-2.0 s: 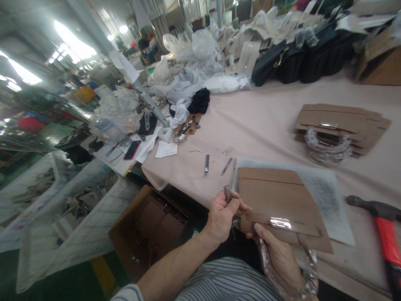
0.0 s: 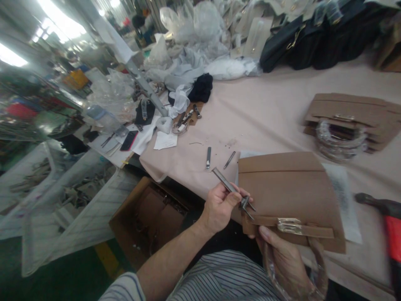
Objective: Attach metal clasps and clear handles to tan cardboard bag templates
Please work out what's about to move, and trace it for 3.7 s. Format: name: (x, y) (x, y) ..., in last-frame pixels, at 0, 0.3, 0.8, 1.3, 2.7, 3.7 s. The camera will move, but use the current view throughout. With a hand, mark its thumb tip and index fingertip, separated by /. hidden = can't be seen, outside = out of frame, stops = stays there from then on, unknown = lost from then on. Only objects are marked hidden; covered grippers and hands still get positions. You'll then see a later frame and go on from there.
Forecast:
tan bag panel with handle and clasp: (288, 201) (284, 197) (278, 199) (273, 201) (272, 195) (275, 164)
two-pronged metal punch: (232, 190) (231, 189) (231, 188) (232, 191) (229, 188) (243, 159)
left hand: (242, 192)/(240, 193) (241, 192)/(240, 193) (242, 196)/(242, 195) (243, 198)/(241, 197) (238, 191)/(236, 194) (252, 168)/(250, 167)

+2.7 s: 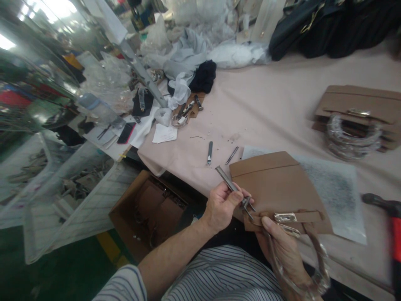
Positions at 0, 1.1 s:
tan bag panel with handle and clasp: (278, 195) (283, 163)
two-pronged metal punch: (233, 187) (247, 156)
left hand: (243, 191)/(240, 193) (258, 165)/(255, 164)
right hand: (262, 214)/(257, 199) (260, 175)/(259, 170)

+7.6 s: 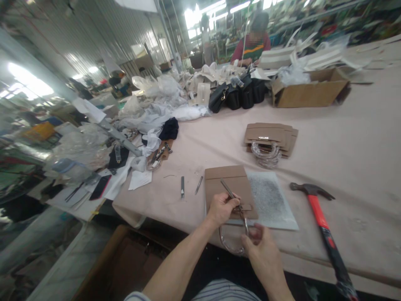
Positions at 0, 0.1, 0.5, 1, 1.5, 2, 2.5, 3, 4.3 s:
tan bag panel with handle and clasp: (229, 192) (229, 196) (229, 202) (231, 202) (231, 199) (229, 196) (225, 197) (223, 196) (223, 195)
two-pronged metal punch: (230, 192) (229, 195) (226, 197) (229, 195) (225, 192) (224, 191) (227, 191) (229, 190) (240, 199)
left hand: (239, 201)/(240, 200) (238, 204)/(239, 204) (237, 206)/(238, 208) (240, 201)/(240, 202) (236, 196)/(237, 198) (236, 197)/(236, 198) (237, 197)/(237, 197) (237, 197)/(238, 197) (244, 207)/(242, 207)
right hand: (245, 231)/(253, 225) (247, 233)/(252, 233) (245, 228)/(244, 227) (245, 222)/(241, 218) (244, 220)/(239, 216) (242, 217)/(237, 213) (241, 217)/(235, 211) (238, 215)/(236, 217) (265, 225)/(265, 223)

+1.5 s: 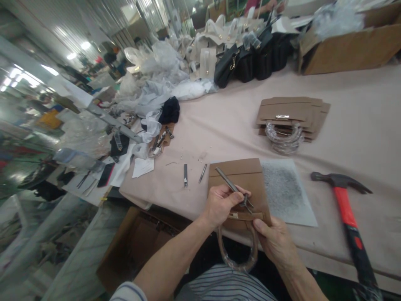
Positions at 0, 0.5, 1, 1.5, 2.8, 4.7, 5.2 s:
tan bag panel with handle and clasp: (239, 192) (236, 189) (232, 191) (230, 189) stops
red-handled claw hammer: (346, 207) (346, 207) (346, 207) (346, 207) (346, 207) (350, 203) (357, 209)
two-pronged metal punch: (232, 186) (231, 185) (234, 184) (237, 183) (249, 192) (253, 192) (251, 197)
left hand: (245, 193)/(246, 193) (245, 194)/(245, 193) (246, 193)/(246, 192) (246, 192)/(247, 191) (253, 201)/(251, 200) (254, 203)/(252, 204) (255, 204)/(253, 202)
right hand: (254, 219)/(247, 211) (252, 215)/(245, 208) (251, 216)/(243, 205) (247, 212)/(244, 211) (279, 224)/(278, 218) (352, 234)/(358, 250) (303, 208)/(306, 195)

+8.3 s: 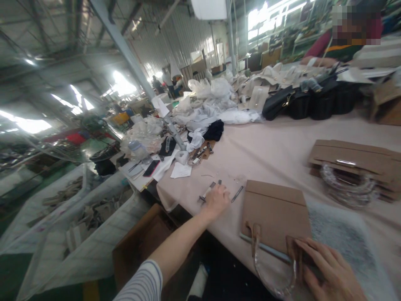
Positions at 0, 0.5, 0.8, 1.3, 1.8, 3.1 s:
flat metal chisel punch: (219, 183) (220, 190) (232, 196) (255, 212) (257, 215) (262, 216)
left hand: (226, 193)/(226, 190) (222, 196)/(220, 196) (237, 198)/(232, 197) (263, 219)/(258, 214) (262, 222)/(262, 219) (266, 223)/(265, 223)

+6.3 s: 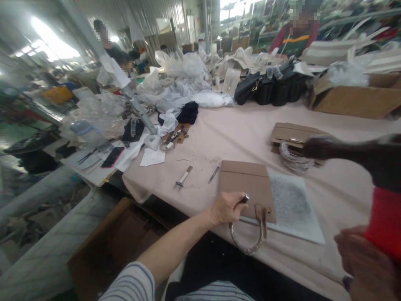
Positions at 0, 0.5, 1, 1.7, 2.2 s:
red-handled claw hammer: hidden (287, 193) (273, 190) stops

